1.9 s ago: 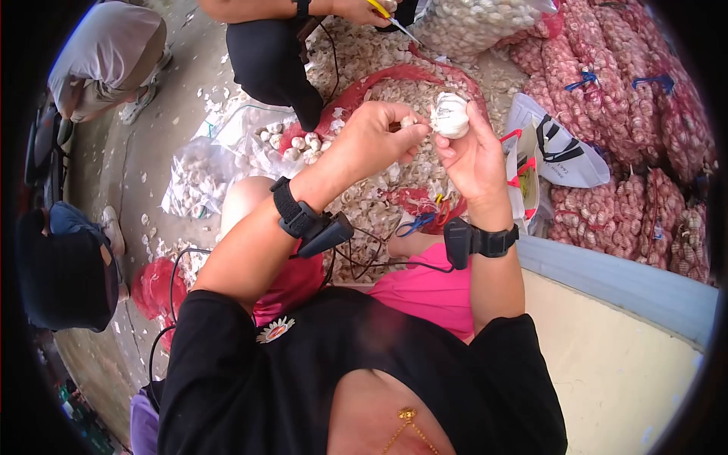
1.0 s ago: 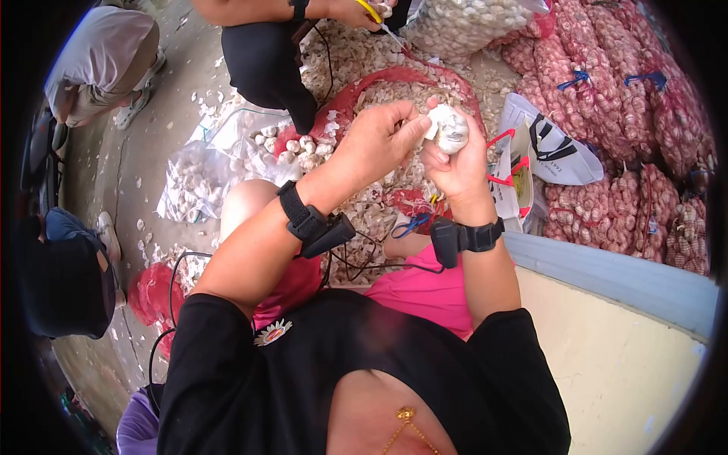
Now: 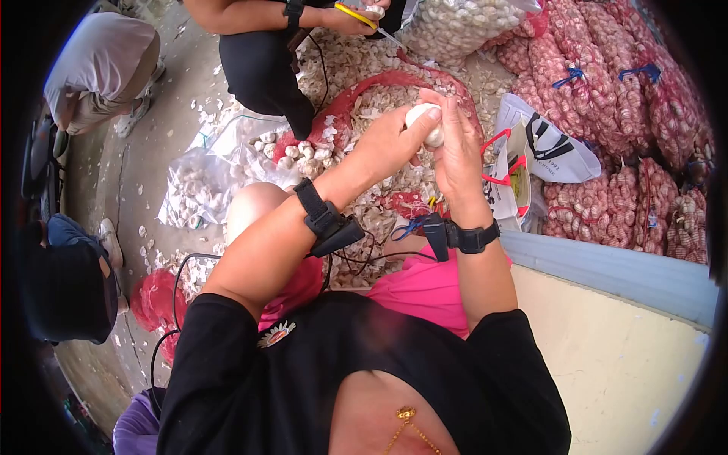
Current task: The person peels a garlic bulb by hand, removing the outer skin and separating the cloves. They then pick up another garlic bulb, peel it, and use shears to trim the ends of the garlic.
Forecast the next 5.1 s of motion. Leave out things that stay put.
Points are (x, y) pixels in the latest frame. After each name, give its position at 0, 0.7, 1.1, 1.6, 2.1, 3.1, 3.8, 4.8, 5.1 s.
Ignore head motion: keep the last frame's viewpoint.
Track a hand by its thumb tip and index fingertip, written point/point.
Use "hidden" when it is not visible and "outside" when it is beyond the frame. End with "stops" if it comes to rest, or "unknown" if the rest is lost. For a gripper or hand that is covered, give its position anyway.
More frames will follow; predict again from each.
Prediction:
large white garlic bulb: (425, 123) (443, 126) (437, 132) (458, 130) (431, 134) (447, 133) (453, 135) (452, 135) (443, 134)
left hand: (437, 113)/(431, 134) (422, 113)/(406, 123) (432, 115)/(420, 128) (413, 109)/(401, 128) (426, 107)/(420, 127) (430, 127)/(437, 114) (441, 126)/(418, 136) (442, 129)/(431, 120) (433, 122)/(425, 119)
right hand: (459, 99)/(428, 99) (479, 106)/(441, 105) (477, 105)/(436, 103) (480, 105)/(452, 107) (462, 104)/(422, 111) (463, 104)/(433, 111) (490, 105)/(450, 111) (477, 106)/(442, 119) (460, 101)/(433, 121)

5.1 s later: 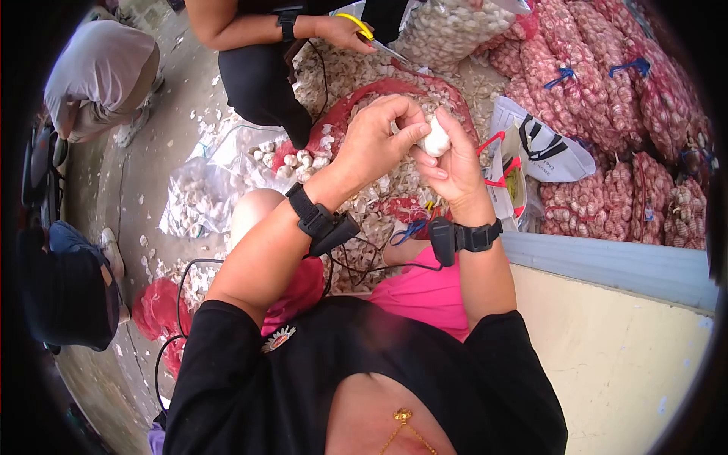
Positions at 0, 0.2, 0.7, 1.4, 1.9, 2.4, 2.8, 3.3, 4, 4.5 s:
small white garlic bulb: hidden hidden hidden hidden (342, 157) (422, 126) (427, 128) (421, 128) (424, 132) (414, 137)
left hand: (426, 126)/(418, 123) (412, 101)/(407, 109) (428, 135)/(424, 127) (417, 173)/(415, 151) (409, 159)/(400, 142) (407, 127)/(406, 125) (417, 128)/(416, 119) (403, 123)/(401, 120) (410, 125)/(415, 128) (412, 117)/(416, 134)
right hand: (450, 105)/(425, 125) (450, 106)/(428, 122) (436, 112)/(416, 119) (329, 162)/(328, 153) (335, 156)/(336, 153) (443, 116)/(416, 113) (440, 124)/(420, 114) (435, 124)/(419, 113) (444, 117)/(419, 114) (421, 125)/(413, 114)

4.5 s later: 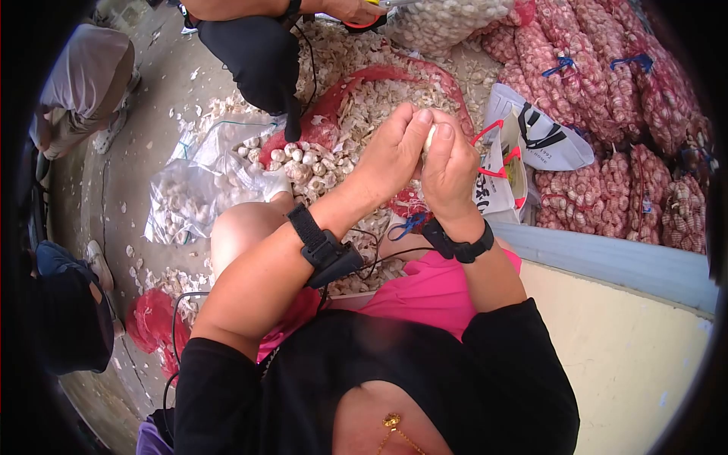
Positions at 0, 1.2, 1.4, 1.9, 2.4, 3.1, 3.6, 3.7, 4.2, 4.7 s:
small white garlic bulb: (430, 136) (431, 119) (428, 115) (428, 118) (426, 114) (421, 113) (419, 106) stops
left hand: (427, 114)/(429, 132) (421, 102)/(431, 109) (419, 97)/(425, 103) (420, 99)/(425, 105) (433, 125)/(436, 110) (426, 118)/(428, 109) (420, 110)/(421, 97) (420, 114)/(420, 96) (409, 102)/(413, 100) (409, 102)/(412, 99)
right hand: (440, 124)/(427, 109) (448, 124)/(440, 111) (441, 124)/(436, 112) (442, 115)/(435, 98) (452, 113)/(449, 114) (444, 117)/(447, 110) (449, 113)/(447, 105) (439, 117)/(441, 105) (439, 123)/(449, 119) (438, 120)/(448, 86)

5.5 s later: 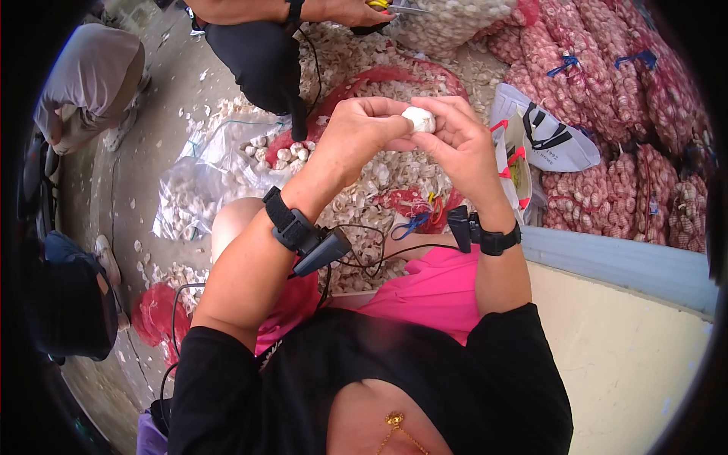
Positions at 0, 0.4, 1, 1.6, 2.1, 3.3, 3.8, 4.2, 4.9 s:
small white garlic bulb: (419, 121) (422, 119) (428, 118) (423, 113) (371, 156) hidden hidden hidden hidden
brownish garlic bulb: hidden hidden hidden hidden hidden (369, 109) (421, 117) stops
left hand: (412, 120)/(414, 113) (415, 118)/(417, 113) (416, 117)/(413, 106) (417, 114)/(415, 105) (425, 163)/(427, 154) (365, 110)/(359, 90) (406, 112)/(403, 100) (404, 117)/(396, 115) (403, 114)/(396, 111)
right hand: (417, 134)/(419, 101) (418, 132)/(421, 101) (418, 131)/(425, 99) (426, 128)/(427, 96) (388, 151)/(377, 144) (381, 112)/(371, 101) (414, 135)/(425, 93) (412, 144)/(420, 102) (411, 142)/(419, 97)

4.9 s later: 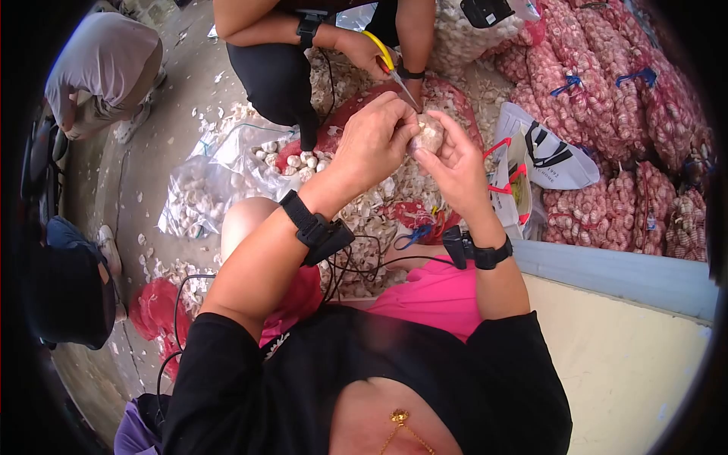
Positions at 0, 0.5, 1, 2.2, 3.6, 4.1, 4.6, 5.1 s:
brownish garlic bulb: (427, 134) (430, 131) (442, 121) (418, 126) (417, 110) (411, 121) (412, 128) (413, 128)
left hand: (413, 127)/(407, 124) (409, 124)/(403, 121) (421, 139)/(415, 138) (416, 117)/(414, 115) (400, 104)/(406, 100) (402, 107)/(410, 101) (409, 113)/(412, 108) (410, 109)/(415, 110)
right hand: (419, 153)/(428, 112) (439, 134)/(437, 115) (461, 123)/(446, 106) (434, 128)/(437, 124) (473, 118)/(462, 117) (430, 127)/(432, 116) (428, 126)/(432, 123) (432, 126)/(431, 125)

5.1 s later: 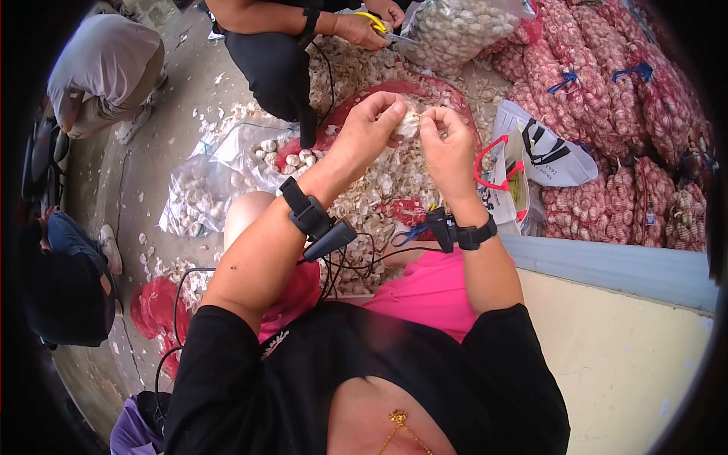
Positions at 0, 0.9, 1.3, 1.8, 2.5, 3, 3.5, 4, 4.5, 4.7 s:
brownish garlic bulb: (406, 123) (407, 130) (407, 128) (396, 106) (406, 115) (410, 117) (407, 116) (406, 112) (402, 108) (402, 106)
left hand: (403, 104)/(408, 105) (404, 107)/(409, 113) (395, 102)/(410, 118) (381, 86)/(403, 99) (394, 92)/(414, 106) (398, 94)/(412, 108) (394, 91)/(409, 107) (394, 88)/(412, 106) (387, 84)/(410, 101) (387, 83)/(411, 101)
right hand: (425, 120)/(424, 120) (425, 118)/(426, 115) (434, 112)/(423, 114) (429, 116)/(430, 111) (425, 122)/(419, 117) (429, 119)/(424, 116) (429, 112)/(422, 112) stops

